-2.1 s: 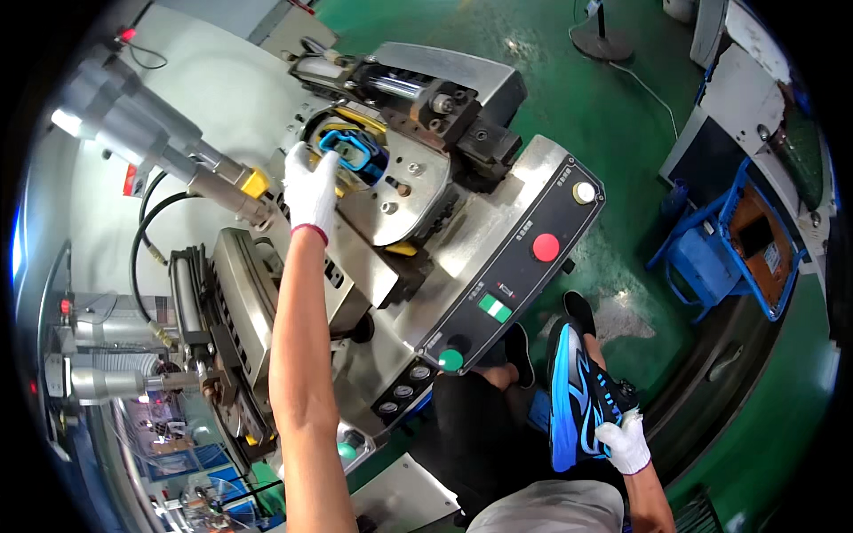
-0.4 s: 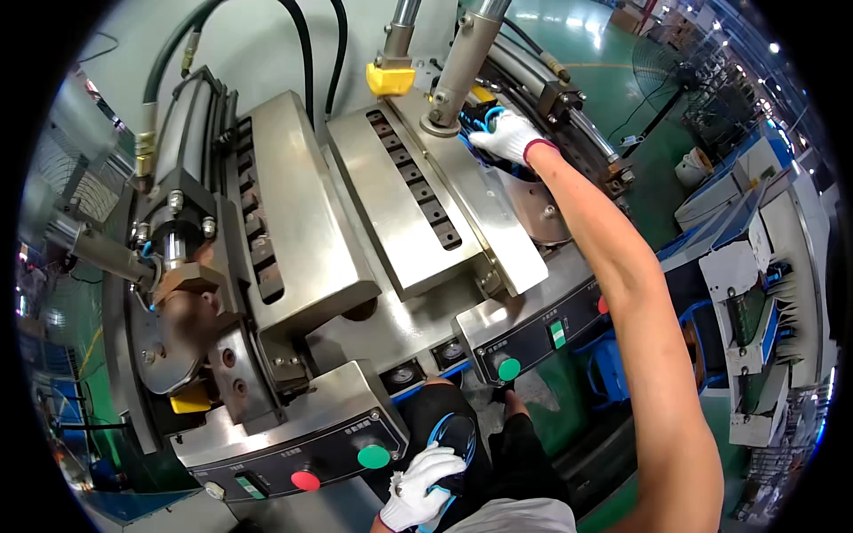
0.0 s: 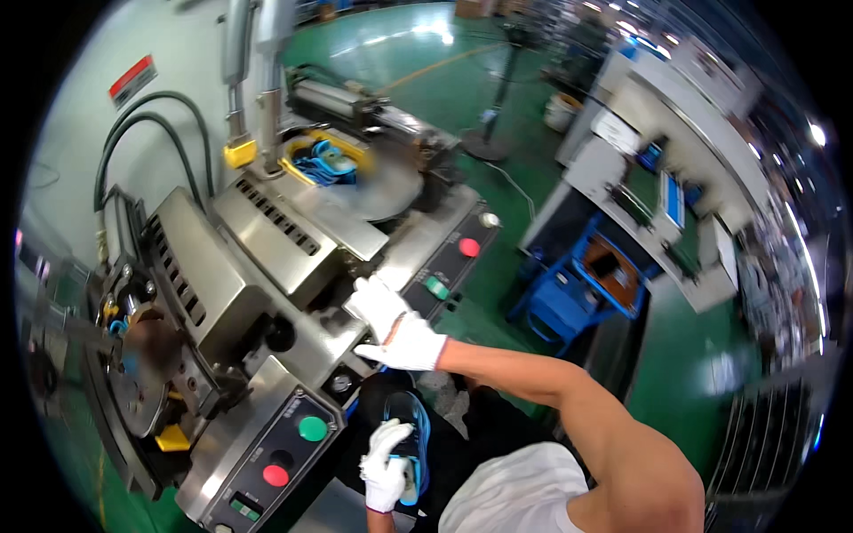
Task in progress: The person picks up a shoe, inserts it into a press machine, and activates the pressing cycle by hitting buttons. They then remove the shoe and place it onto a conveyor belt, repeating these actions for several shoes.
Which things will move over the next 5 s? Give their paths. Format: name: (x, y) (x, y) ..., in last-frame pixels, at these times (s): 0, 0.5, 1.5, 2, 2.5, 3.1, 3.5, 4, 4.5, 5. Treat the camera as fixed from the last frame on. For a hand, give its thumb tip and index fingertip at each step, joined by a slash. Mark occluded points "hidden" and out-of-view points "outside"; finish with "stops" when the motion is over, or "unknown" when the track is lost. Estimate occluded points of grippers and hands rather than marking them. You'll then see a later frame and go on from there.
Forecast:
black and blue sneaker: (405, 444) (394, 455) outside outside stops
black and blue sneaker: (117, 326) (117, 326) (117, 326) (117, 326) (117, 326) (117, 326) (161, 352) outside outside outside
black and blue sneaker: hidden hidden outside outside outside (405, 463) (416, 417) (351, 400) (141, 358) (173, 340)
left hand: (402, 458)/(409, 433) (377, 468)/(384, 451) outside outside outside (154, 362)/(132, 354) (149, 324)/(130, 325) outside outside outside
right hand: (359, 351)/(355, 299) (422, 420)/(417, 374) (417, 384)/(397, 365) (413, 405)/(387, 387) outside (441, 471)/(405, 452) (455, 442)/(419, 401) (394, 427)/(373, 390) (133, 344)/(136, 337) (129, 308)/(140, 278)

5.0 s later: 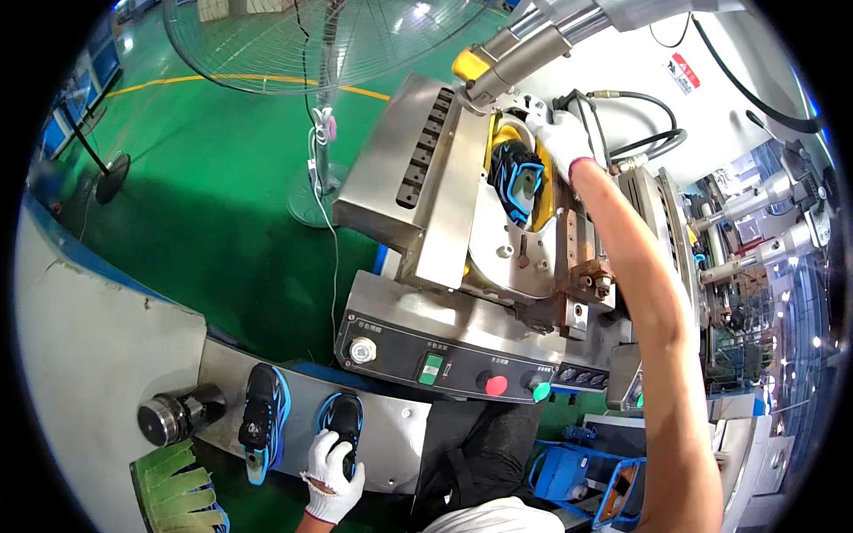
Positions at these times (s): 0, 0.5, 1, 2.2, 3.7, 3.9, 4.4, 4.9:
black and blue sneaker: (340, 430) (335, 431) (335, 433) (344, 444) (703, 476) (708, 470) (717, 461) (717, 461)
black and blue sneaker: (517, 183) (517, 183) (515, 189) (589, 173) stops
left hand: (359, 467)/(348, 447) (353, 468)/(344, 451) (357, 470)/(346, 452) (334, 453)/(327, 435) (526, 486)/(536, 468) (539, 484)/(549, 466) (502, 467)/(503, 455) outside
right hand: (528, 121)/(545, 125) (508, 128)/(509, 127) (495, 154)/(512, 162) (494, 407)/(520, 352) (698, 468)/(689, 481) (698, 466)/(694, 477) (561, 451)/(567, 424) (466, 430)/(459, 411)

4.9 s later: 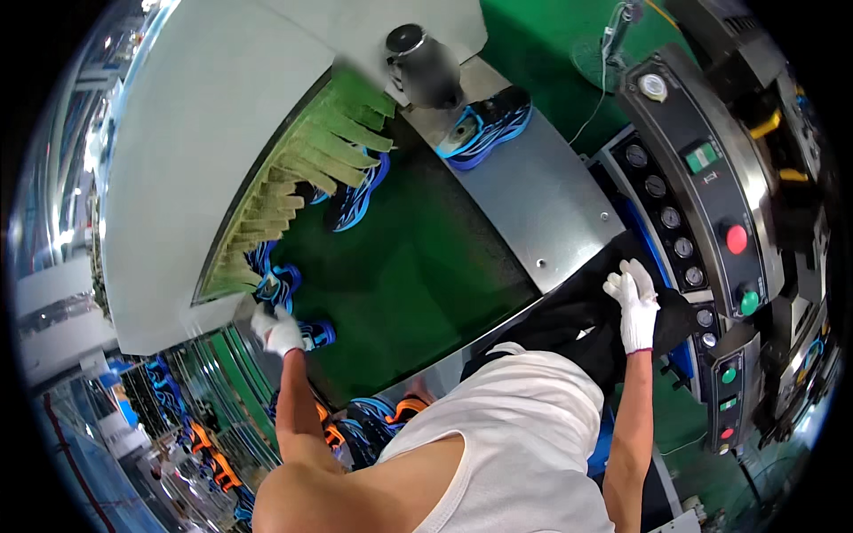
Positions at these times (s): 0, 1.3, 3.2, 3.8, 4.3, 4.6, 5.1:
black and blue sneaker: (826, 348) (826, 348) (723, 400) (668, 335) (658, 341) (654, 344) (649, 350)
black and blue sneaker: (312, 334) (548, 270) (748, 450) (808, 336) (825, 361) stops
left hand: (276, 302)/(261, 302) (515, 193)/(522, 208) (721, 372)/(729, 392) (637, 340)/(653, 352) (642, 333)/(656, 348) (644, 338)/(657, 350) (647, 329)/(661, 345)
right hand: (629, 275)/(632, 261) (637, 321)/(648, 293) (727, 451)/(728, 453) (807, 317)/(806, 328) (727, 348)/(760, 353) (729, 411)/(754, 382) (648, 470)/(694, 437)

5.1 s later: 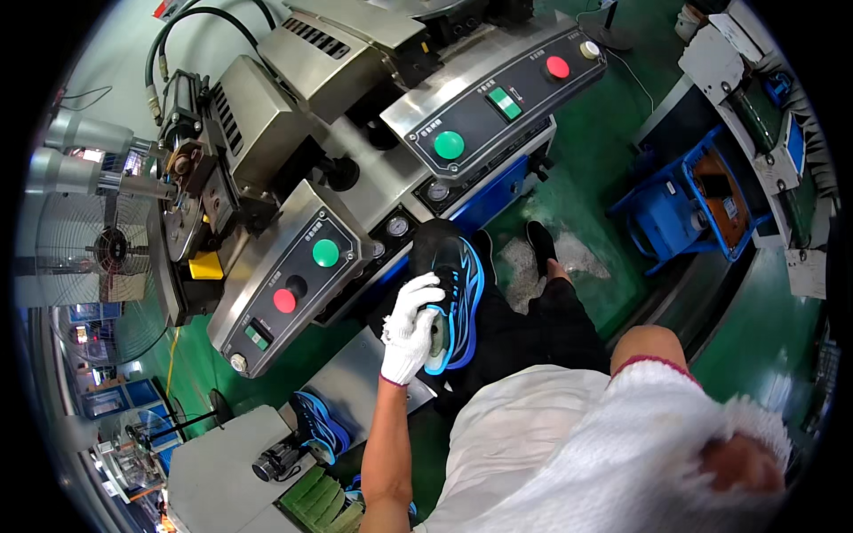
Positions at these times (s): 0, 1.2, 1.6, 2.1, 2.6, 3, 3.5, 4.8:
black and blue sneaker: (452, 304) (501, 286) (813, 258) (819, 198) hidden hidden hidden hidden
black and blue sneaker: (172, 182) (172, 182) (172, 182) (172, 182) (172, 182) (172, 182) (172, 182) (217, 190)
black and blue sneaker: (354, 504) (354, 504) (354, 504) (354, 504) (354, 504) (354, 504) (373, 494) (428, 290)
left hand: (429, 313)/(439, 296) (481, 289)/(490, 269) (753, 353)/(798, 336) (572, 331)/(579, 310) (525, 306)/(522, 291) (368, 480)/(369, 481) (373, 499)/(374, 511) (210, 177)/(181, 184)
right hand: (483, 429)/(415, 379) (543, 380)/(564, 289) (729, 301)/(753, 289) (808, 193)/(809, 216) (769, 202)/(776, 203) (512, 221)/(508, 190) (446, 265)/(426, 238) (483, 329)/(460, 276)

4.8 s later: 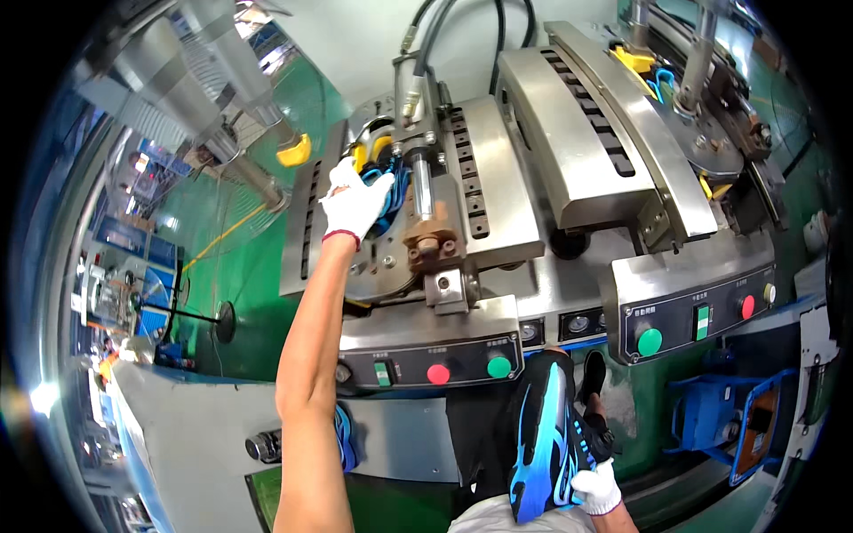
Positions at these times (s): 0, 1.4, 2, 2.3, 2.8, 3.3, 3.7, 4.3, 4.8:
black and blue sneaker: (385, 191) (369, 437) (367, 434) (372, 455) (599, 509) hidden hidden hidden hidden
black and blue sneaker: (553, 440) (406, 177) (358, 180) stops
left hand: (389, 178)/(350, 159) (404, 461)/(382, 443) (405, 457)/(374, 436) (387, 450)/(380, 440) (584, 456)/(587, 451) (630, 491)/(657, 471) (577, 480)/(588, 459) (526, 448)/(526, 430) outside
right hand: (571, 484)/(570, 428) (396, 165)/(406, 157) (386, 392)/(373, 329) (485, 390)/(479, 342) (530, 502)/(583, 450) unknown

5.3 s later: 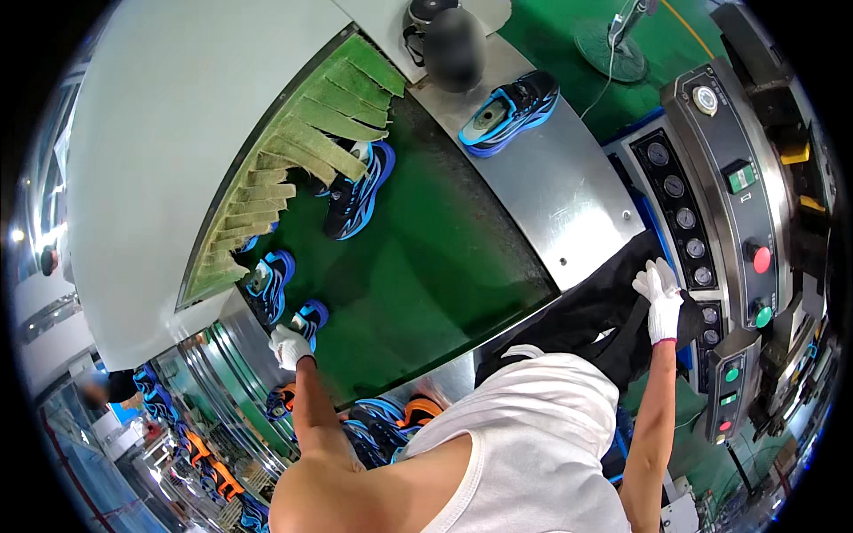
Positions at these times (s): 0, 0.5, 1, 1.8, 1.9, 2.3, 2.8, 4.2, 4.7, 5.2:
black and blue sneaker: (822, 368) (822, 368) (822, 368) (804, 319) (805, 312) (815, 361) (715, 383) (687, 359) (661, 529) outside
black and blue sneaker: (307, 324) (423, 258) (689, 347) (643, 422) (638, 417) (650, 423) (781, 427) (815, 373) stops
left hand: (278, 327)/(281, 332) (396, 247)/(394, 236) (708, 328)/(716, 327) (813, 326)/(821, 316) (814, 323)/(818, 317) unknown
right hand: (654, 271)/(658, 259) (642, 270)/(649, 255) (667, 373)/(713, 353) (630, 437)/(632, 428) (622, 433)/(621, 427) (632, 434)/(634, 427) (766, 434)/(761, 436) (698, 364)/(725, 378) (637, 493)/(629, 510) outside

